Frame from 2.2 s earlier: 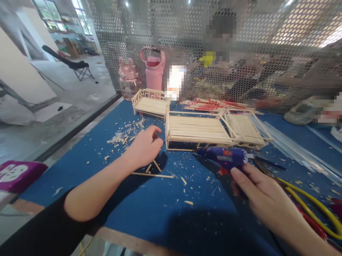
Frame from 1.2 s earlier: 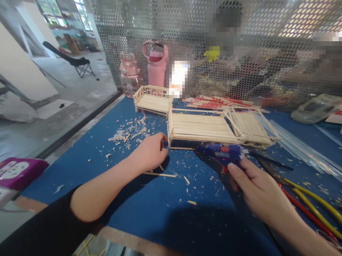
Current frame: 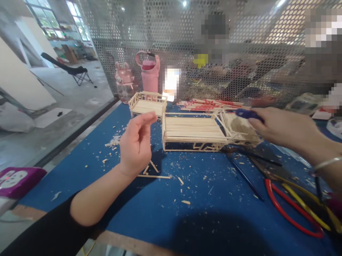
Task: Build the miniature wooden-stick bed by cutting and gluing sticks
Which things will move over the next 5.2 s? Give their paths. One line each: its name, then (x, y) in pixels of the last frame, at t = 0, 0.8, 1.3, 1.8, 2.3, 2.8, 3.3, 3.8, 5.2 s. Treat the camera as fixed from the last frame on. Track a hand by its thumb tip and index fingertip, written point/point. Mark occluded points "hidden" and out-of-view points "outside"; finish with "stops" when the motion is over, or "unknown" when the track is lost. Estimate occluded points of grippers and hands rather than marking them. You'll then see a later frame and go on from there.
blue hot glue gun: (248, 114) (244, 123) stops
left hand: (149, 126)/(153, 116) (194, 156)/(194, 133) (187, 150)/(184, 153) (148, 164)/(147, 166) (185, 153)/(186, 150) (180, 146)/(181, 144) (183, 144)/(182, 144) stops
right hand: (246, 119)/(247, 116) (186, 165)/(180, 171) (192, 162)/(186, 156) (250, 205)/(245, 209) (196, 171)/(195, 177) (199, 158)/(199, 164) (201, 155)/(199, 160) (200, 156)/(198, 159) (198, 157)/(196, 160)

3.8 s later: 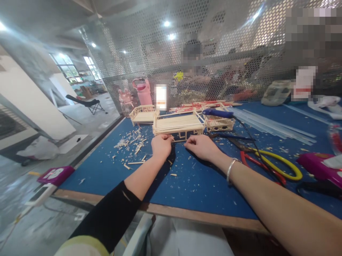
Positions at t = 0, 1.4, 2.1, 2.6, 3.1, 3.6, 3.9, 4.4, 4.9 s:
right hand: (186, 145)/(186, 148) (185, 146)/(185, 149) (185, 146)/(185, 150) (183, 144)/(175, 135) (182, 144)/(175, 137) (183, 145)/(175, 137) (182, 144)/(175, 137) (182, 144)/(175, 137) (185, 144)/(178, 139)

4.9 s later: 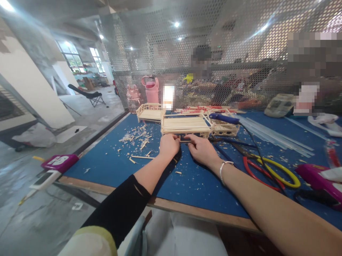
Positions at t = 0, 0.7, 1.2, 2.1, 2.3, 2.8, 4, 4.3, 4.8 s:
blue hot glue gun: (223, 118) (219, 117) (222, 113) (233, 116) (219, 119) (227, 121) stops
left hand: (177, 139)/(180, 142) (174, 143)/(179, 138) (175, 142)/(179, 138) (177, 142)/(182, 142) (176, 143)/(182, 144) (176, 141)/(181, 145) (176, 139)/(178, 148) (173, 139)/(173, 144) (166, 143)/(167, 145)
right hand: (190, 143)/(183, 138) (224, 121)/(222, 117) (221, 118)/(224, 115) (231, 121)/(231, 117) (223, 121)/(220, 115) (188, 142)/(183, 137) (186, 141)/(181, 136) stops

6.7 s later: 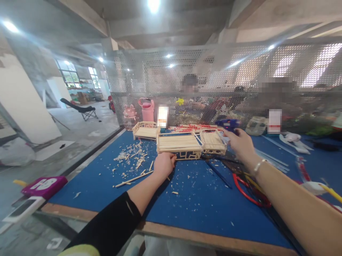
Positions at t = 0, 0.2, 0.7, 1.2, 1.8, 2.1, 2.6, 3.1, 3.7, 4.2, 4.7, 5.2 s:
blue hot glue gun: (230, 125) (214, 142) (203, 154) (193, 154) (194, 155) (196, 156) (225, 135) (222, 138) (218, 141) stops
right hand: (223, 131)/(223, 132) (215, 146)/(213, 150) (206, 158)/(206, 166) (195, 159)/(192, 159) (195, 160)/(193, 159) (197, 162)/(195, 162) (222, 139)/(226, 133) (202, 144)/(197, 143) (184, 158)/(176, 154) stops

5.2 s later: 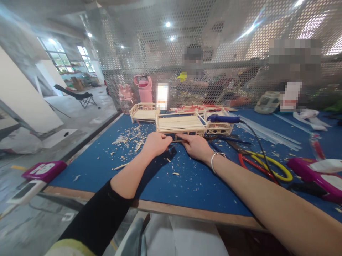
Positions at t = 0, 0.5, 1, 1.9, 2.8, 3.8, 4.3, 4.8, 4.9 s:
large miniature wooden-stick bed: (181, 124) (181, 124) (181, 124) (181, 124) (181, 124) (181, 124) (181, 126) (180, 117) (180, 114)
left hand: (168, 139)/(169, 148) (160, 128)/(158, 135) (142, 119)/(135, 110) (151, 145)/(149, 146) (143, 153)/(141, 161) (174, 145)/(176, 147) (159, 139)/(157, 141) (158, 114)/(158, 110) (162, 104)/(163, 99)
right hand: (183, 140)/(175, 135) (189, 133)/(195, 142) (192, 132)/(200, 141) (168, 162)/(168, 154) (167, 167)/(176, 169) (178, 146)/(177, 148) (206, 121)/(203, 126) (203, 121)/(203, 126) (200, 123)/(200, 128)

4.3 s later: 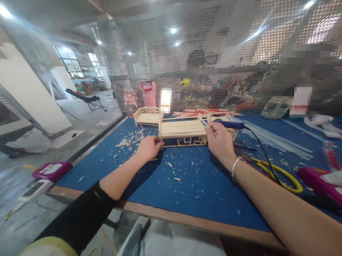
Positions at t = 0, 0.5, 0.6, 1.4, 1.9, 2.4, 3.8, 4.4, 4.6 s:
large miniature wooden-stick bed: (183, 131) (182, 122) (182, 119) (190, 130) (191, 141) (187, 142) stops
left hand: (162, 143)/(159, 144) (161, 118)/(161, 114) (165, 109)/(166, 104) (213, 114)/(236, 101) (220, 137)/(245, 125) (180, 118)/(182, 117) (166, 120)/(172, 112) (169, 127)/(171, 119) (171, 128)/(174, 122)
right hand: (209, 126)/(206, 131) (206, 126)/(206, 130) (203, 127)/(203, 133) (215, 135)/(211, 139) (214, 156)/(214, 163) (213, 150)/(209, 156) (195, 146)/(194, 151) (198, 148)/(197, 153) (196, 147)/(194, 151)

